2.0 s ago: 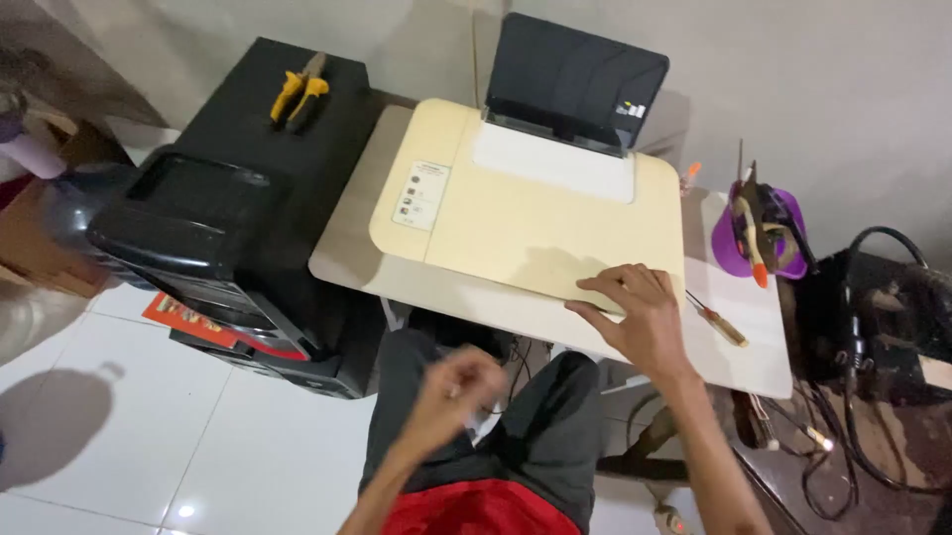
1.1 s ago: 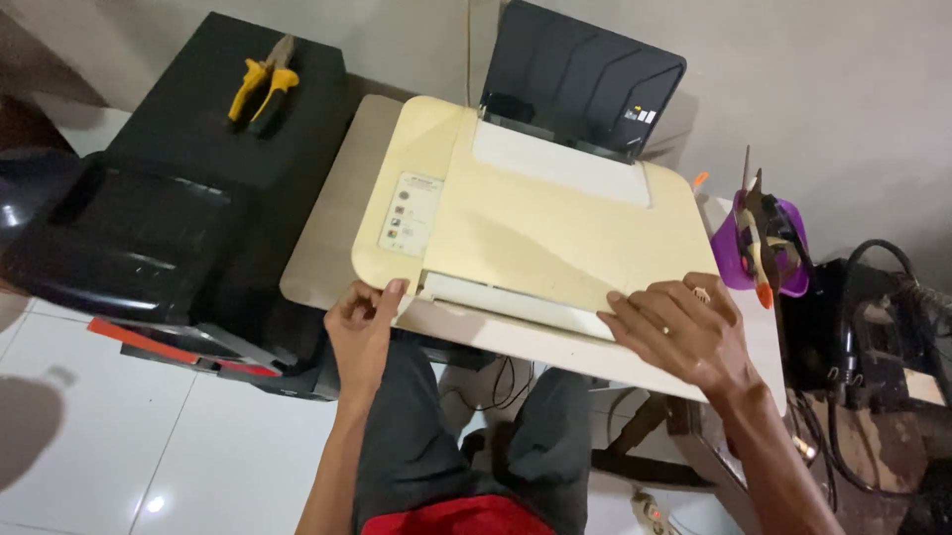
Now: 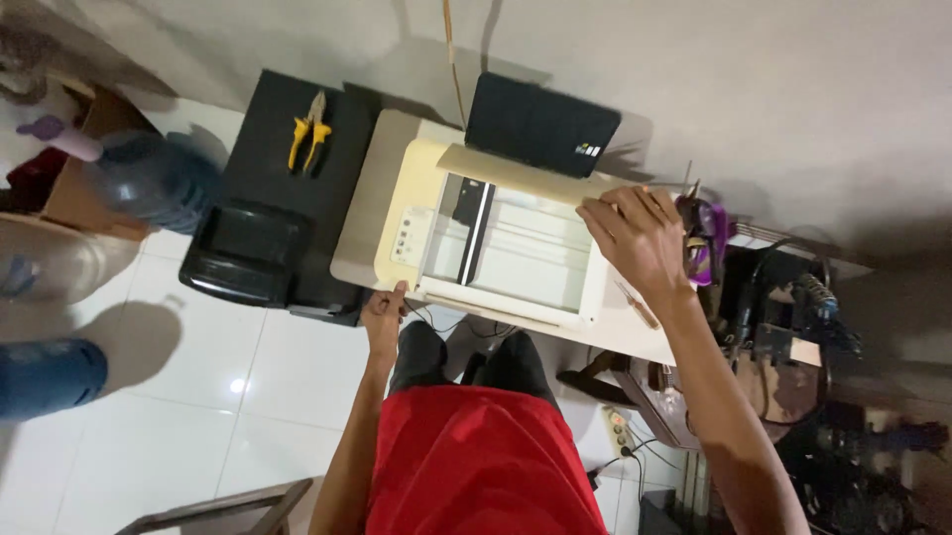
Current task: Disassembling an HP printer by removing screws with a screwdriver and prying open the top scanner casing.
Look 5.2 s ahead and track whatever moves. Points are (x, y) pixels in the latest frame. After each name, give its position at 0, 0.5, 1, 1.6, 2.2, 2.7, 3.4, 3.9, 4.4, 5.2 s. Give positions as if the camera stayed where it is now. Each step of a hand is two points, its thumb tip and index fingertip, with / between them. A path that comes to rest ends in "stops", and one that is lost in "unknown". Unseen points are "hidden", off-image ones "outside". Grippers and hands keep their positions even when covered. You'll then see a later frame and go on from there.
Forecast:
cream scanner lid: (535, 178) (566, 125) (569, 117) stops
small amber-handled screwdriver: (638, 308) (638, 308) (638, 308) (638, 308) (638, 308) (644, 306) (642, 306) (660, 287) (651, 296) (633, 310)
left hand: (402, 284)/(397, 307) (407, 278)/(395, 296) (407, 280)/(391, 289) (419, 284)/(408, 275) (537, 330)/(530, 331) (572, 340)/(566, 343) (586, 343)/(576, 343) (590, 319)/(584, 321) (578, 305)/(578, 300) (577, 320)/(578, 302)
right hand: (583, 204)/(588, 210) (621, 93)/(622, 99) (631, 76)/(625, 69) (579, 225)/(584, 202) (656, 338)/(656, 331) (641, 326)/(651, 310) (640, 315)/(641, 313) (667, 293)/(665, 284) (654, 293)/(654, 284) (635, 307)/(637, 297)

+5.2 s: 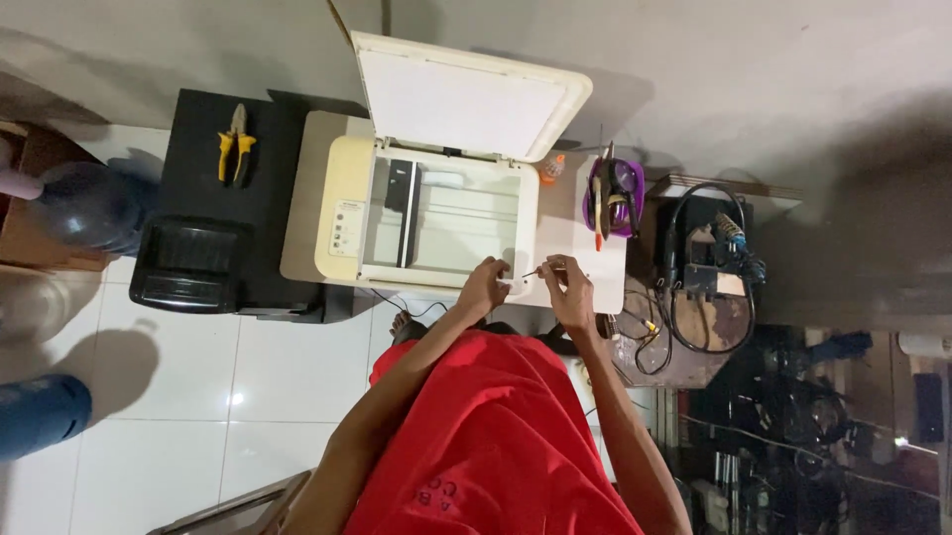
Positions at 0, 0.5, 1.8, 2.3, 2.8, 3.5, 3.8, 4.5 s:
left hand: (509, 286)/(508, 270) (523, 289)/(523, 279) (528, 283)/(522, 283) (525, 285)/(523, 282) (516, 288)/(513, 286) (515, 292)/(513, 292) (521, 287)/(520, 282) (515, 284)/(516, 277)
right hand: (545, 267)/(546, 258) (537, 278)/(539, 269) (528, 276)/(541, 289) (525, 279)/(540, 291) (539, 282)/(541, 282) (535, 278)/(543, 292) (518, 282)/(527, 295) (536, 276)/(537, 282)

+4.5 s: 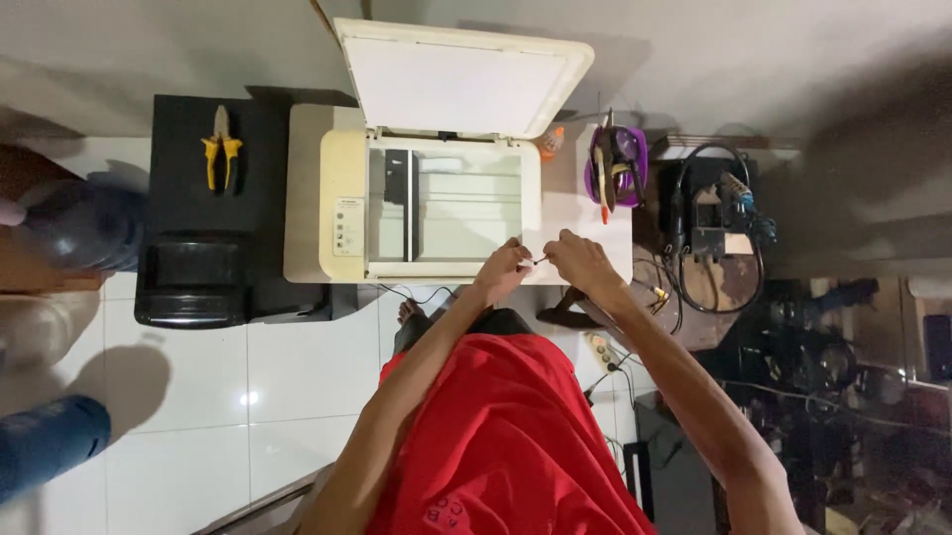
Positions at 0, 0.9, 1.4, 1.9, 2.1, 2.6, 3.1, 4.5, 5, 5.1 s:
small amber-handled screwdriver: (547, 257) (575, 242) (568, 203) (546, 171) (556, 168) (547, 222) (535, 288) (559, 262) (572, 261) (573, 257)
left hand: (530, 265)/(530, 258) (493, 327)/(493, 323) (470, 367)/(465, 369) unknown
right hand: (553, 257)/(554, 262) (567, 268)/(565, 255) (587, 215)/(581, 227) (571, 189)/(563, 199) (578, 181)/(569, 190) (563, 212)/(563, 202) (546, 244)/(554, 231) (547, 255)/(552, 248) (584, 241)/(588, 231) (589, 240)/(593, 228)

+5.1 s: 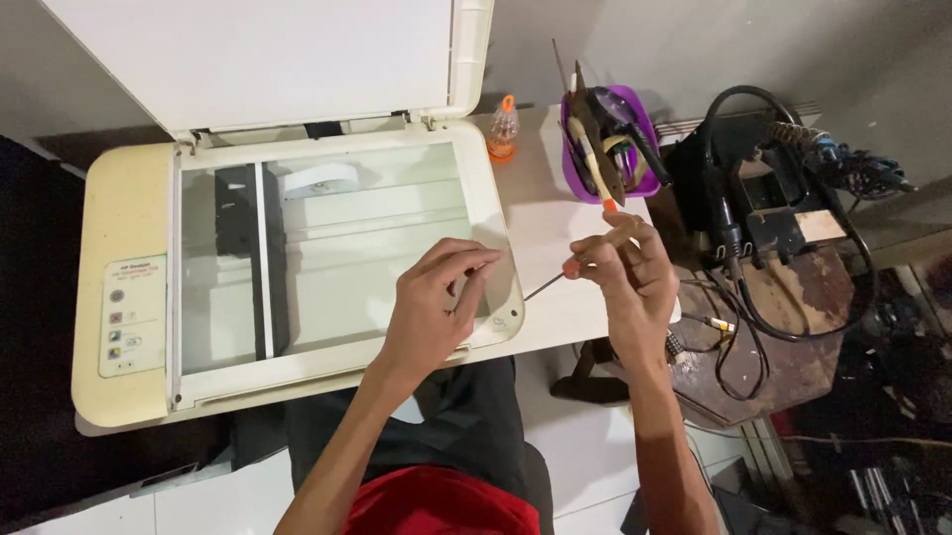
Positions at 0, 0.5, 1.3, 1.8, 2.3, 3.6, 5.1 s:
small amber-handled screwdriver: (580, 263) (600, 257) (567, 226) (551, 233) (544, 229) (551, 281) (551, 281)
large screwdriver with cream and red handle: hidden (661, 339) (661, 339) (661, 339) (661, 339) hidden (579, 372)
left hand: (484, 266)/(503, 257) (477, 349)/(466, 359) (474, 369)/(450, 388) (478, 364)/(447, 387) (475, 362)/(446, 389) (479, 365)/(443, 411) (556, 367)/(561, 368)
right hand: (601, 248)/(603, 225) (616, 262)/(624, 239) (569, 253)/(571, 223) (543, 260)/(549, 244) (537, 258)/(548, 240) (657, 337)/(671, 331) (585, 404)/(584, 373)

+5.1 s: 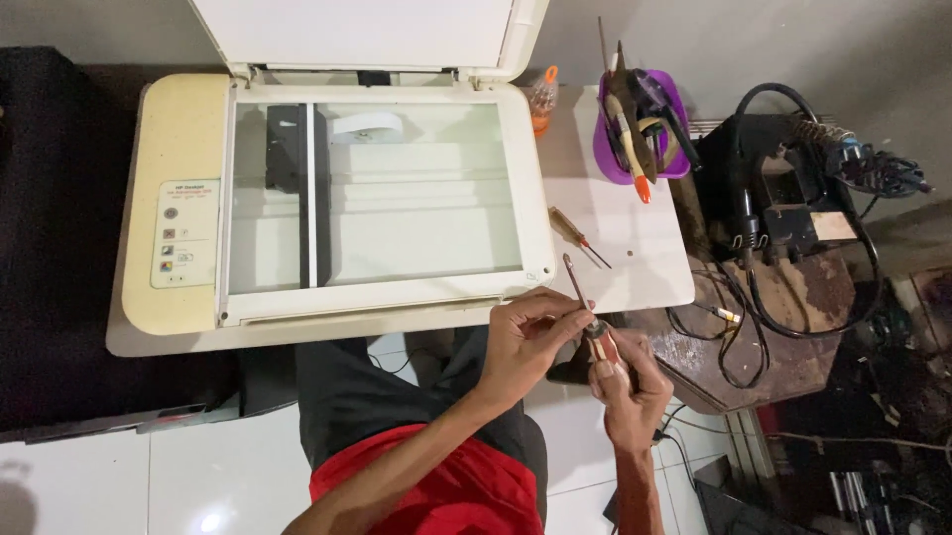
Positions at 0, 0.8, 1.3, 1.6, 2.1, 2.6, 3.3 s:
large screwdriver with cream and red handle: (598, 336) (666, 215) (618, 202) (612, 207) (603, 220) (618, 216) (634, 214)
left hand: (588, 315)/(592, 318) (581, 263)/(592, 244) (572, 255)/(578, 252) (566, 257)/(569, 256) (570, 271)/(556, 269) (573, 265)/(568, 263) (566, 266)/(579, 264)
right hand: (605, 361)/(605, 334) (687, 209)/(723, 170) (611, 205)/(669, 122) (593, 213)/(645, 140) (584, 221)/(631, 164) (609, 226)/(648, 162) (610, 232)/(641, 191)

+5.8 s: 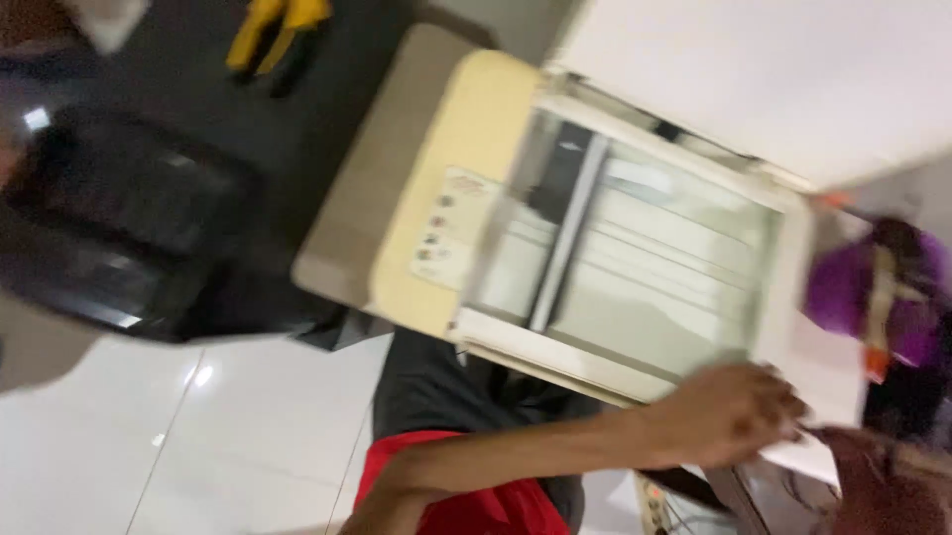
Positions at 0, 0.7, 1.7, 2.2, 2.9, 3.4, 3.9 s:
large screwdriver with cream and red handle: (848, 441) (838, 393) (817, 389) stops
black magnifying glass: outside outside outside outside (892, 416) (901, 401) (926, 411)
left hand: (797, 436)/(784, 440) (790, 442)/(776, 431) (807, 443)/(826, 421) (812, 442)/(826, 422) (804, 439)/(816, 425) stops

